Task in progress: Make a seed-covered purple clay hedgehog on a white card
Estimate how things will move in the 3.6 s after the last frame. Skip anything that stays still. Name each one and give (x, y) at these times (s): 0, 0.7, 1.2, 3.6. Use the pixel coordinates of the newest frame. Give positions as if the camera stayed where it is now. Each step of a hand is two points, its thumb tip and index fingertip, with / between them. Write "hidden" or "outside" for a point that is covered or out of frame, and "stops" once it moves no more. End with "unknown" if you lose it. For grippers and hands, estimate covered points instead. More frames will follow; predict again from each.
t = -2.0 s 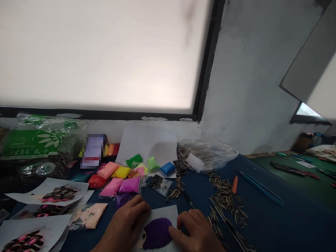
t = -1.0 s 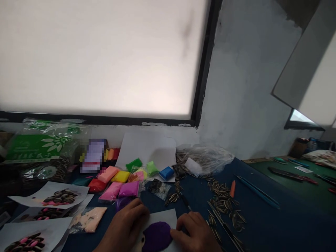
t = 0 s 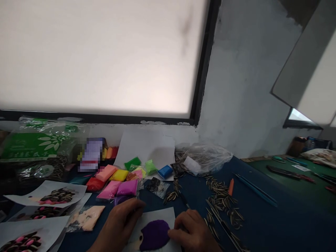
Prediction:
bag of purple clay: (122, 200) (122, 200) (122, 200) (142, 197)
right hand: (165, 243)/(168, 231) (168, 234)/(169, 236) (170, 230)/(168, 226) (152, 199)/(153, 202)

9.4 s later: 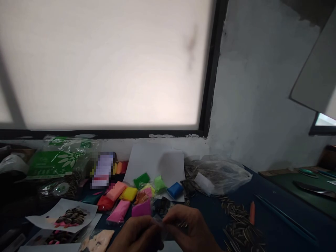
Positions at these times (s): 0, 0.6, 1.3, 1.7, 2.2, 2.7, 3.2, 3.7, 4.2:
bag of purple clay: (155, 228) (138, 217) (130, 223) (125, 226) stops
left hand: (164, 221)/(161, 240) (131, 218)/(144, 211) (121, 230)/(133, 225) outside/(158, 239) outside/(161, 244) outside/(162, 242) outside/(162, 242) outside/(166, 247) outside/(168, 247)
right hand: (165, 227)/(160, 229) (167, 222)/(161, 223) (179, 247)/(169, 249) (180, 251)/(169, 249) outside outside outside outside outside

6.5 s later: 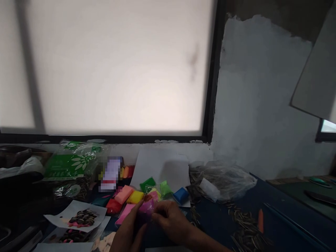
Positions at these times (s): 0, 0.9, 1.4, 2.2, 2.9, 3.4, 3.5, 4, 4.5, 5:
small bag of brown clay: (149, 198) (150, 197) (158, 203) (163, 247) stops
left hand: (141, 222)/(144, 197) (142, 229)/(154, 220) (143, 218)/(152, 204) (164, 232)/(160, 251) (167, 233)/outside (165, 243)/(163, 240) (166, 241)/(161, 245) (167, 240)/(164, 245) (170, 242)/outside (167, 244)/(165, 242)
right hand: (154, 218)/(155, 224) (147, 190)/(149, 182) (167, 197)/(165, 202) (172, 243)/(170, 248) (169, 249)/outside (176, 242)/(167, 250) (173, 242)/(165, 248) outside outside (168, 251)/outside

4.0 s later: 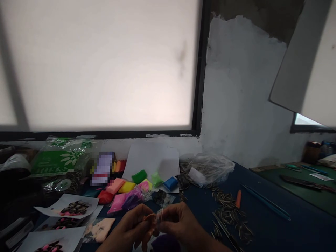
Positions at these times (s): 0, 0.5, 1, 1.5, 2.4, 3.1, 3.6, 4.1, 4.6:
small bag of brown clay: (152, 222) (151, 222) (151, 222) (149, 222) (146, 247) (146, 248) (146, 249) outside outside
small piece of brown clay: hidden hidden hidden hidden (160, 222) (158, 229) (157, 229) (159, 227) (160, 228)
left hand: (155, 215)/(153, 222) (157, 215)/(151, 227) (156, 219)/(155, 220) (157, 219)/(153, 220) (161, 223)/(160, 226) (165, 228)/(156, 231) (159, 227)/(154, 231) (161, 223)/(160, 238) (162, 228)/(159, 239)
right hand: (157, 228)/(152, 232) (156, 228)/(154, 231) (157, 226)/(152, 229) (158, 226)/(158, 232) (160, 219)/(160, 223) (163, 227)/(162, 223) (162, 216)/(165, 224) (158, 232)/(157, 228) (160, 234)/(158, 238)

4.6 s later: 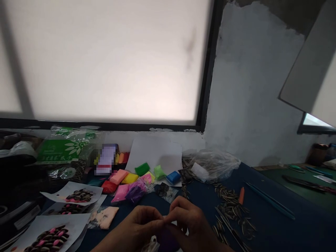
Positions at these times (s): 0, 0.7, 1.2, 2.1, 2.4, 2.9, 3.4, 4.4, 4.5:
small bag of brown clay: (152, 244) (142, 248) hidden hidden hidden hidden hidden hidden hidden
small piece of brown clay: (164, 220) (164, 220) outside outside outside outside outside stops
left hand: (167, 220)/(163, 230) (164, 220)/(161, 229) outside/(156, 221) outside/(157, 215) outside/(157, 216) stops
right hand: (165, 225)/(162, 229) (165, 224)/(164, 228) (171, 246)/outside (162, 251)/outside (168, 250)/outside (172, 249)/outside (167, 248)/outside (168, 251)/outside (169, 251)/outside

